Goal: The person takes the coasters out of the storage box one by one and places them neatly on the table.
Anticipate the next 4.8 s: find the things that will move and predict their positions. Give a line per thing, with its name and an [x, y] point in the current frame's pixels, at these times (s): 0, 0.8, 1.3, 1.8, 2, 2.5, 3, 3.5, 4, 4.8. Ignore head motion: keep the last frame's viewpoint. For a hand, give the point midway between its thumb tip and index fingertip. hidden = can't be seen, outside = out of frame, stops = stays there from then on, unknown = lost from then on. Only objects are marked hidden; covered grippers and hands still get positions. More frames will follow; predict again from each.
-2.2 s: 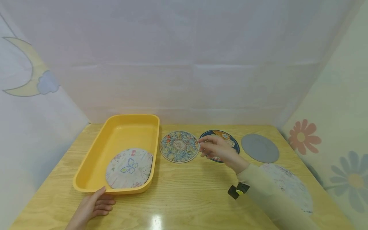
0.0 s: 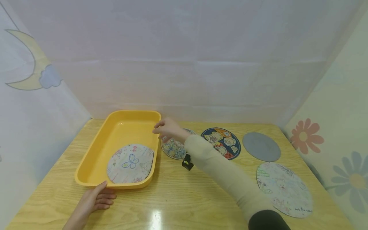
right hand: [156, 130] [144, 132] [137, 134] [138, 138] [138, 140] [141, 142] [141, 143] [141, 141] [137, 144] [135, 145]

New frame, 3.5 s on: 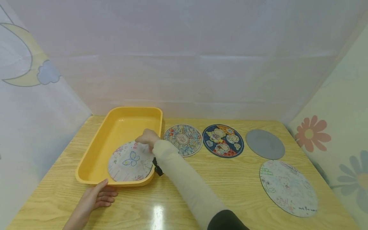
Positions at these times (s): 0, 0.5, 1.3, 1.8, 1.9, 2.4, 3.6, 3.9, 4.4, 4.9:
white butterfly-print round coaster: [131, 161] [130, 160] [129, 161] [128, 160] [127, 160] [126, 160] [129, 156] [129, 155] [130, 154] [132, 153]
right hand: [142, 139] [138, 142] [135, 143] [135, 145] [135, 146] [134, 144] [129, 140] [130, 139] [130, 136] [133, 134]

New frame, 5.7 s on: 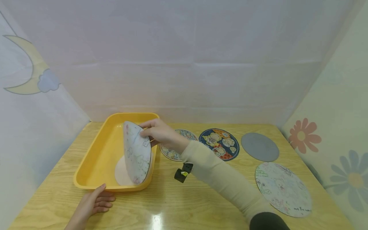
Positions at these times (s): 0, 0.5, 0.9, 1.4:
white butterfly-print round coaster: [137, 153] [146, 149] [154, 148] hidden
right hand: [139, 132] [150, 129] [159, 128] unknown

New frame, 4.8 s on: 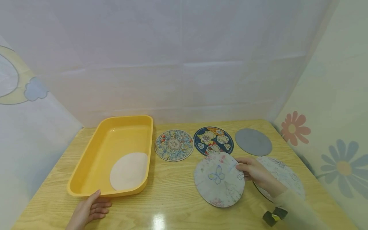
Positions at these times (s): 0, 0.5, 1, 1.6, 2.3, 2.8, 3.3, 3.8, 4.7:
right hand: [237, 163] [243, 168] [247, 174] [250, 166] [237, 152] [226, 144] [214, 139] [205, 134] [185, 131]

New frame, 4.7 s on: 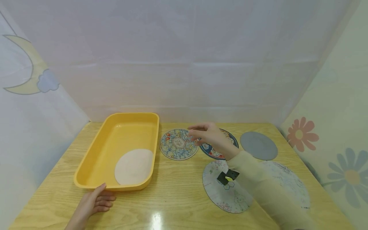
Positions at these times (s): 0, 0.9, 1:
right hand: [191, 130] [169, 127] unknown

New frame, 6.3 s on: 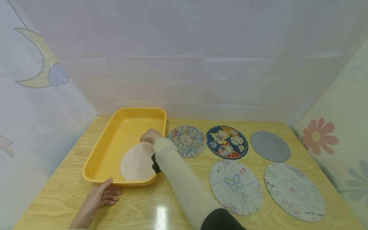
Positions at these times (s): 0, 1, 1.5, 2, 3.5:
plain pale pink round coaster: [139, 162] [138, 162] [137, 161] [136, 160] [131, 157]
right hand: [145, 139] [145, 145] [143, 144] [142, 142] [134, 140]

